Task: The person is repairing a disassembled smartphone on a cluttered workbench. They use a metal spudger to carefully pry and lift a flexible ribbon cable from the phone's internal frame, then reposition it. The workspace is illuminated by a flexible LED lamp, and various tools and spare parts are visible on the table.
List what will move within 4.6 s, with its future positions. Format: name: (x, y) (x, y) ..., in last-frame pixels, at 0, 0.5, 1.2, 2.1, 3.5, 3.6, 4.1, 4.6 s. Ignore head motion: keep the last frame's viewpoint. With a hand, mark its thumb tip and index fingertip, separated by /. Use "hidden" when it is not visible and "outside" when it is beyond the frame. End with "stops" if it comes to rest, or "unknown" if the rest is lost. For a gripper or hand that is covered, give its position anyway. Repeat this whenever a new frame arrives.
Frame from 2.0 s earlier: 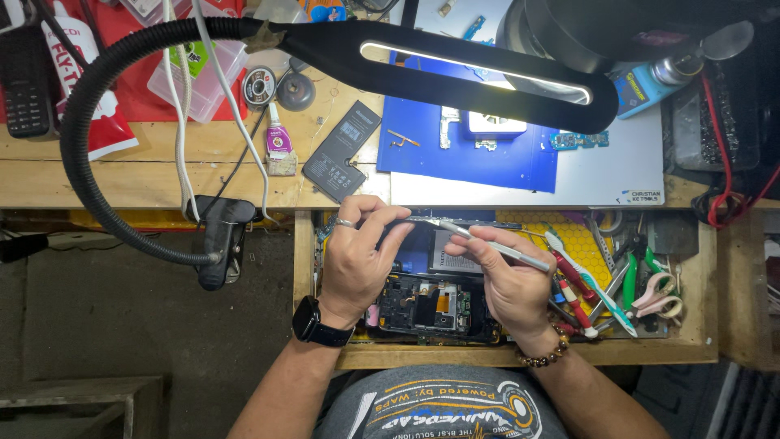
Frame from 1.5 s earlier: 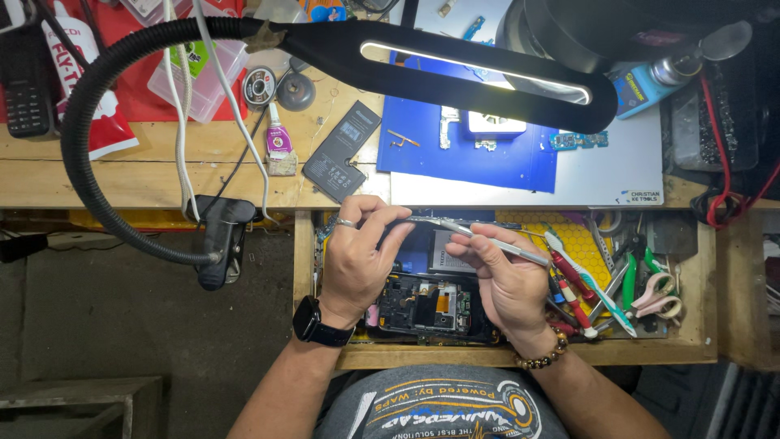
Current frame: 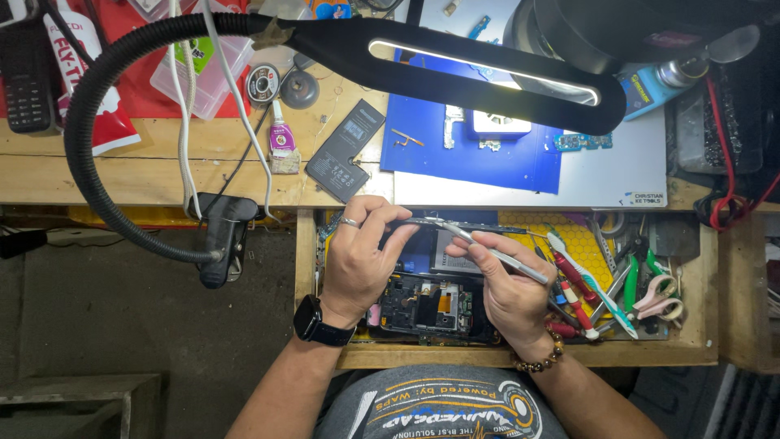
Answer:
silver metal blade tool: (490, 250) (492, 249) (490, 243) (491, 242) (449, 209) (446, 215) (467, 219) (552, 242)
silver phone display frame: (439, 222) (438, 223) (437, 223) (438, 221) (434, 222) (433, 222) (432, 221) (448, 243)
left hand: (414, 230)/(404, 215) (412, 228)/(403, 216) (413, 229)/(403, 216) (413, 227)/(404, 216) (414, 228)/(404, 216) (413, 229)/(404, 216) (412, 228)/(402, 215) (400, 270)/(395, 260)
right hand: (478, 252)/(473, 236) (483, 252)/(478, 237) (487, 246)/(479, 232) (488, 243)/(480, 231) (452, 215)/(434, 189) (452, 214)/(433, 194) (452, 210)/(451, 197) (528, 234)/(533, 229)

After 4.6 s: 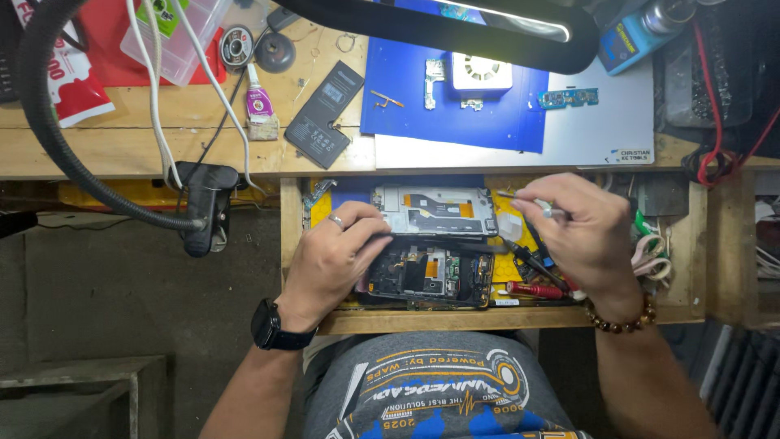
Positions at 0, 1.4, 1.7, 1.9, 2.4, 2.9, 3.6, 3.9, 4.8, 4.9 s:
silver metal blade tool: (541, 206) (423, 251) hidden hidden hidden hidden hidden hidden outside outside
silver phone display frame: (435, 211) (426, 206) (428, 207) (434, 206) (440, 208) (442, 216) (583, 250) (656, 200) outside outside
thin flex ribbon cable: hidden hidden (388, 220) (389, 217) (400, 214) (411, 229) (395, 215) (397, 215) (405, 214) (408, 214)
left hand: (388, 240)/(383, 230) (378, 235)/(376, 233) (369, 220)/(367, 214) (370, 216)/(368, 213) (380, 216)/(379, 212) (393, 231)/(392, 229) (370, 225)/(378, 222) (383, 232)/(384, 228) (383, 221)/(386, 216) (383, 220)/(387, 217)
right hand: (517, 198)/(521, 194) (410, 251)/(416, 226) (466, 237)/(488, 189) (467, 237)/(490, 187) (476, 238)/(482, 211) (479, 245)/(488, 219) (603, 305)/(639, 251) outside outside outside

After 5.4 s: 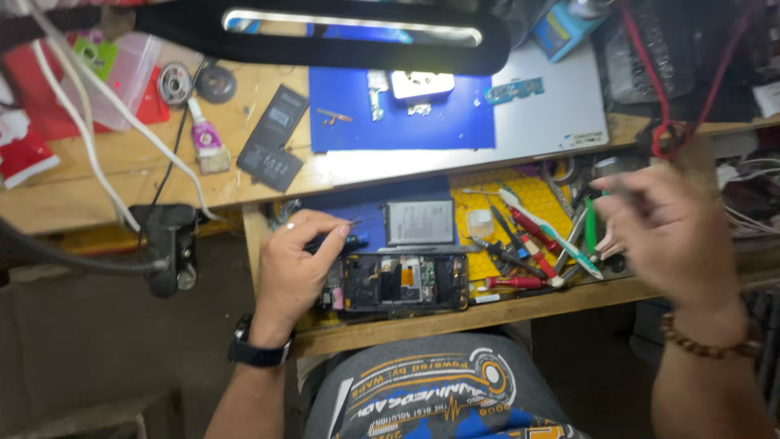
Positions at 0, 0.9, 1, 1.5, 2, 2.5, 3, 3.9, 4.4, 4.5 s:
silver metal blade tool: (624, 195) (501, 205) (509, 210) stops
black plastic phone midframe: (401, 282) (401, 282) (401, 282) (401, 282) (401, 282) (401, 282) (399, 282) (400, 259) (388, 226) (387, 225)
thin flex ribbon cable: (364, 227) (357, 231) (359, 232) (354, 229) (349, 231) (413, 211) (455, 247) (454, 245) (429, 214) (427, 213)
left hand: (345, 229)/(346, 225) (340, 238)/(341, 236) (342, 240)/(342, 238) (333, 237)/(337, 238) (327, 235)/(325, 234) (322, 280)/(315, 268) (345, 322)/(346, 254) (348, 302)/(335, 233) (341, 275)/(320, 209) (339, 271)/(319, 207)
right hand: (608, 204)/(610, 191) (483, 224)/(488, 211) (439, 237)/(440, 229) (372, 230)/(369, 227) (369, 228)/(368, 230) (428, 213)/(422, 213) (471, 248)/(462, 246) (469, 250)/(462, 248) (447, 221)/(441, 213) (445, 219)/(439, 213)

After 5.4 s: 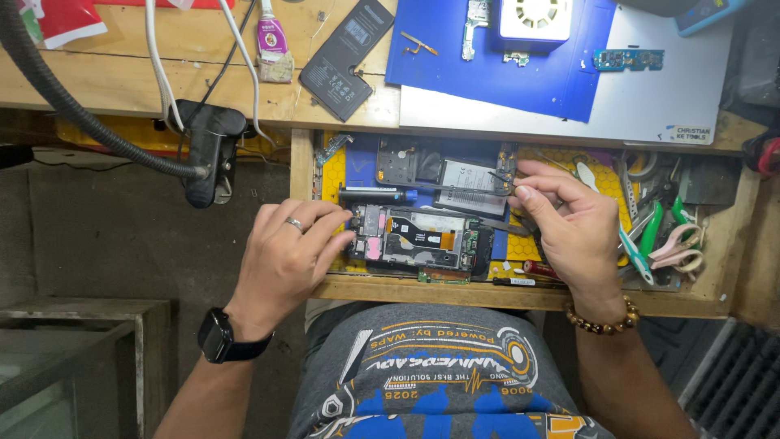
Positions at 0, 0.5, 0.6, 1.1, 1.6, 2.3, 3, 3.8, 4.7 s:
phone chassis with pink pads: (417, 239) (417, 239) (417, 239) (417, 239) (417, 239) (417, 239) (415, 245) (420, 247) (436, 229)
thin flex ribbon cable: (501, 178) hidden hidden hidden hidden hidden (484, 260) (484, 256) (488, 250)
black and blue lighter: (375, 195) (388, 191) (392, 191) (491, 228) outside hidden hidden hidden hidden
left hand: (350, 235)/(348, 215) (345, 210)/(355, 189) (354, 208)/(360, 190) (434, 251)/(453, 226) (411, 239)/(412, 207) (370, 256)/(364, 213) (361, 272)/(363, 210) (369, 281)/(366, 211) (389, 269)/(379, 189)
right hand: (523, 190)/(518, 182) (514, 217)/(501, 210) (487, 229)/(480, 222) (496, 249)/(491, 241) outside (710, 257)/(703, 254) (498, 264)/(487, 259) (496, 262)/(487, 254) (502, 255)/(492, 252)

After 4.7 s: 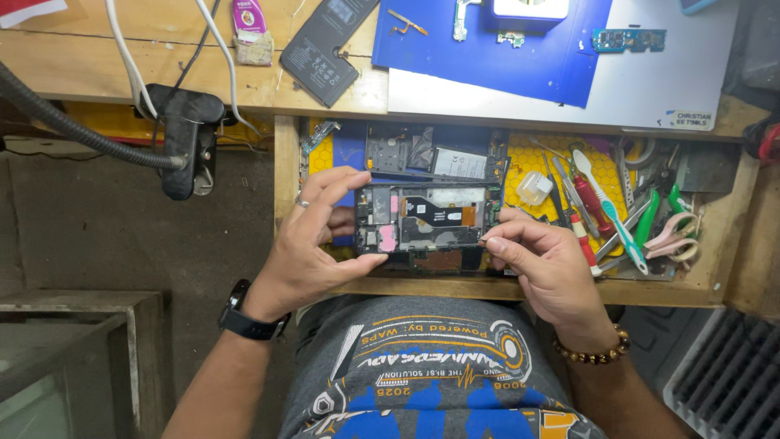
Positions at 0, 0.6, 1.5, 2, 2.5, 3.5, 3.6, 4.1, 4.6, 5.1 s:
phone chassis with pink pads: (428, 218) (446, 202) (402, 190) (369, 230) (390, 242) (405, 232) (403, 227) (453, 147) (467, 147) (468, 146)
thin flex ribbon cable: (481, 240) (498, 223) (523, 199) hidden hidden hidden hidden hidden hidden hidden
curved metal tweezers: (479, 213) (479, 213) (479, 213) (479, 213) (479, 213) (460, 223) (462, 222) (550, 137) (500, 122) (500, 134)
left hand: (378, 261)/(366, 177) (385, 224)/(370, 147) (358, 198)/(334, 132) (347, 186)/(352, 172) (376, 196)/(381, 185) (397, 217)/(396, 169) (393, 214)/(392, 165) (445, 135)/(447, 75) (464, 132)/(464, 71) (467, 131)/(466, 68)
right hand: (495, 244)/(486, 242) (511, 228)/(501, 226) (545, 207)/(538, 202) (463, 236)/(464, 231) (457, 241)/(470, 240) (447, 224)/(459, 217) (452, 223)/(465, 219) (552, 158)/(566, 138) (518, 127)/(527, 96) (511, 136)/(515, 111)

